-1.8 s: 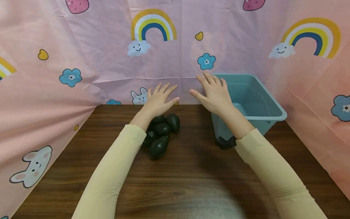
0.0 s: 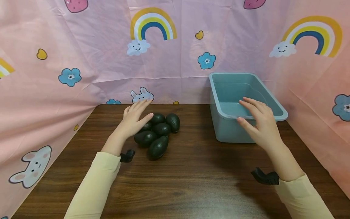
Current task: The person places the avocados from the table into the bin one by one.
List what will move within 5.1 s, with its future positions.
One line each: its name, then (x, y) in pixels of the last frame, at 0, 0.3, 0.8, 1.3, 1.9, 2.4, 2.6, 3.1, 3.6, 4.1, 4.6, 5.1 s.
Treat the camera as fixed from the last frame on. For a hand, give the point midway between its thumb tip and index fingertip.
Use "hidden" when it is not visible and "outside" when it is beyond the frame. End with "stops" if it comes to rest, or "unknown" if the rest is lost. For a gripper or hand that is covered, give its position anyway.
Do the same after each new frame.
left hand: (147, 107) (142, 109) (138, 114) (136, 115) (136, 116) (137, 121) (136, 121) (136, 121) (136, 121) (135, 121) stops
right hand: (232, 109) (237, 114) (239, 119) (241, 119) (240, 119) stops

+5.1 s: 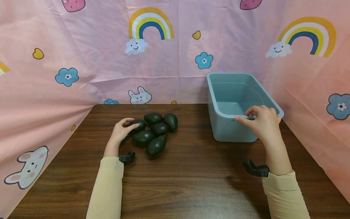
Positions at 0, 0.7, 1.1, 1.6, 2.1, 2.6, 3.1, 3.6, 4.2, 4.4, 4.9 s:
dark green avocado: (137, 125) (135, 122) (137, 118) (141, 116) (144, 115) (150, 115) (158, 113) (167, 109) (175, 108) (178, 108) (185, 105)
left hand: (131, 121) (128, 117) (130, 113) (133, 112) (137, 110) (142, 111) (150, 109) (160, 105) (168, 104) (170, 103) (178, 100)

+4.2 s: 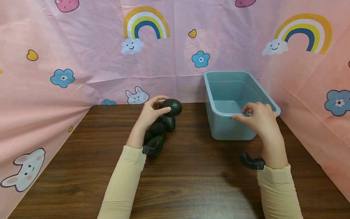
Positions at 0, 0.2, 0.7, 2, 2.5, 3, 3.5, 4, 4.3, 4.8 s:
dark green avocado: (171, 108) (174, 107) (181, 104) (203, 98) (211, 97) (217, 98) (220, 97) (222, 96) stops
left hand: (164, 103) (167, 103) (174, 99) (195, 93) (202, 93) (209, 92) (213, 92) (216, 91) (217, 92) (220, 92)

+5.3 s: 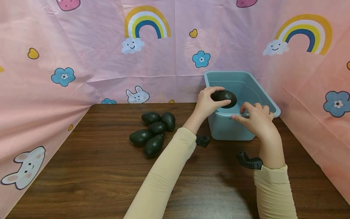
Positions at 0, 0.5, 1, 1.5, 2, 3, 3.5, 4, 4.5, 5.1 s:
left hand: (222, 95) (223, 99) (221, 100) (218, 100) (214, 102) (184, 106) (171, 108) (161, 112) (154, 113) (147, 113)

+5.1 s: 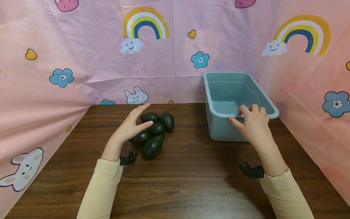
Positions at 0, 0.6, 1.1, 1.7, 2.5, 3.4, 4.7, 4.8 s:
left hand: (146, 113) (140, 114) (135, 119) (134, 125) (134, 131) (134, 135) stops

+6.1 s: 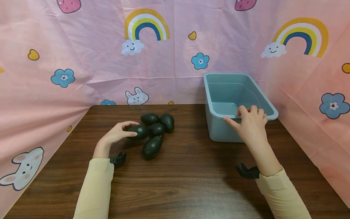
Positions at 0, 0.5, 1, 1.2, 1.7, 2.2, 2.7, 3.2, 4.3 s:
dark green avocado: (137, 132) (137, 129) (138, 127) (138, 125) (140, 124) (142, 121) (145, 120) (150, 119) (162, 119)
left hand: (133, 129) (132, 126) (133, 124) (133, 123) (135, 121) (136, 119) (140, 117) (146, 116) (159, 117)

